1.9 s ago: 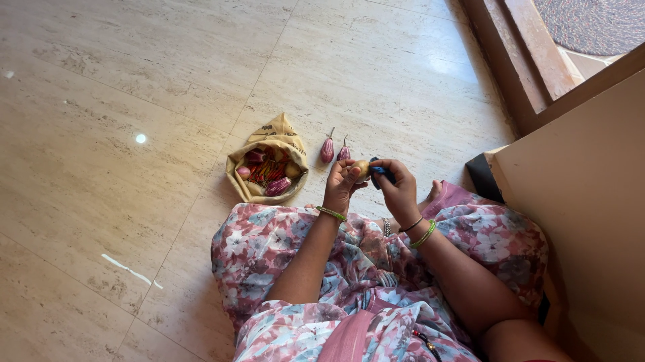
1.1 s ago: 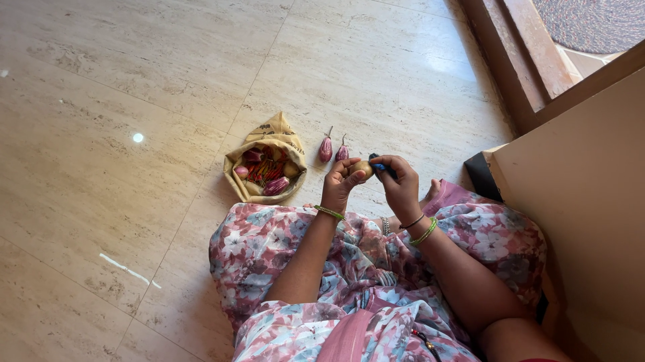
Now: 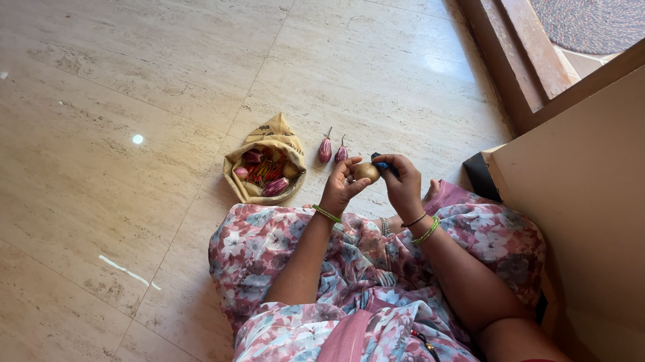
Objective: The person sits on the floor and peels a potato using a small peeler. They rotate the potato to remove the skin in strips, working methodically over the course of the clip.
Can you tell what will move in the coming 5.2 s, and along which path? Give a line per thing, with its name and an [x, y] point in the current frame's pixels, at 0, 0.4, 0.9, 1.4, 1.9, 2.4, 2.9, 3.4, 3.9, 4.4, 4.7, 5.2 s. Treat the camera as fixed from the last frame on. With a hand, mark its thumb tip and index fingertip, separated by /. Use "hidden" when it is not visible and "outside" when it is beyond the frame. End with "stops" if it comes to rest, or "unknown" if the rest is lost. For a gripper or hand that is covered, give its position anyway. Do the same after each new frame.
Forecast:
small yellow-brown potato: [367, 173] [355, 167] [363, 171] [359, 169] [362, 173] [362, 167] [366, 172] [357, 162] [356, 162] [365, 169] [355, 161] [360, 164]
small blue and black peeler: [381, 164] [370, 173] [380, 169] [373, 172] [377, 169] [372, 172] [380, 164] [373, 171] [375, 172] [381, 163] [373, 172] [381, 166]
left hand: [368, 181]/[363, 159] [361, 174]/[357, 156] [354, 172]/[358, 161] [357, 172]/[357, 161] [357, 173]/[359, 161] [362, 173]/[361, 155] [366, 181]/[364, 158] [359, 171]/[357, 153] [357, 170]/[353, 151] [361, 176]/[362, 156] [357, 172]/[351, 153] [351, 169]/[356, 159]
right hand: [382, 168]/[379, 160] [371, 175]/[367, 168] [380, 167]/[375, 162] [375, 174]/[371, 167] [378, 168]/[373, 162] [374, 173]/[370, 166] [379, 164]/[375, 159] [373, 174]/[371, 167] [373, 173]/[370, 166] [381, 163]/[377, 157] [371, 173]/[368, 167] [380, 167]/[376, 159]

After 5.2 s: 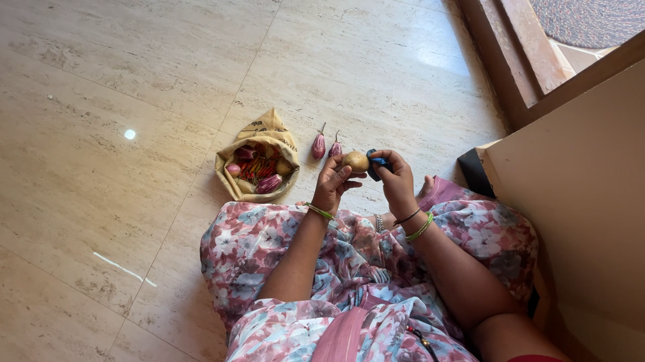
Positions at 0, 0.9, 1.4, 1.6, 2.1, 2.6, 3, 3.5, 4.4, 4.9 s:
small blue and black peeler: [377, 163] [373, 163] [362, 178] [365, 171] [371, 168] [375, 165] [371, 170] stops
right hand: [375, 164]/[372, 156] [371, 165]/[368, 159] [361, 179]/[360, 170] [365, 172]/[363, 166] [368, 169]/[366, 161] [372, 166]/[371, 160] [368, 171]/[366, 164] stops

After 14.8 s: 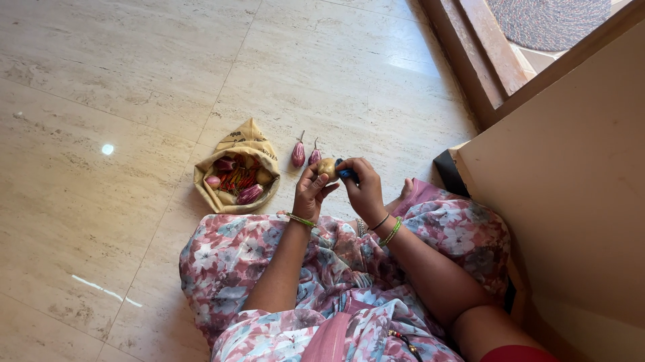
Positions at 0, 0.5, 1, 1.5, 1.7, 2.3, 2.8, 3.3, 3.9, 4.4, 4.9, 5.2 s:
small yellow-brown potato: [328, 169] [325, 169] [323, 168] [333, 173] [328, 172] [336, 175] [338, 176] [330, 177] [333, 176] [334, 177] [332, 176] [337, 179]
small blue and black peeler: [345, 172] [340, 177] [336, 182] [353, 168] [346, 176] [353, 169] [355, 168] [342, 186] [348, 178] [348, 178] [342, 186] [354, 175]
right hand: [345, 175]/[342, 167] [342, 181]/[337, 173] [336, 185]/[332, 177] [351, 168]/[348, 163] [345, 178]/[342, 171] [351, 170]/[348, 165] [354, 169]/[350, 164] [342, 187]/[339, 180] [345, 179]/[343, 174] [347, 182]/[345, 175] [341, 189]/[337, 181] [350, 175]/[348, 170]

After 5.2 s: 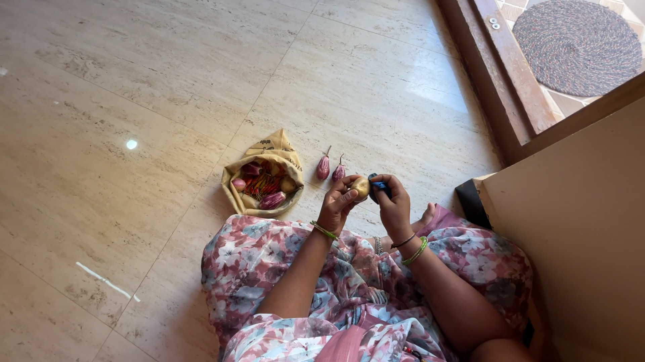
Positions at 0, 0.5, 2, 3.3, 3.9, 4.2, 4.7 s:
small blue and black peeler: [378, 186] [373, 187] [374, 193] [365, 198] [371, 193] [377, 186] [370, 193]
right hand: [374, 186]/[372, 180] [372, 189]/[370, 182] [372, 192]/[371, 184] [363, 198]/[362, 190] [368, 193]/[367, 187] [374, 186]/[374, 180] [367, 194]/[367, 187]

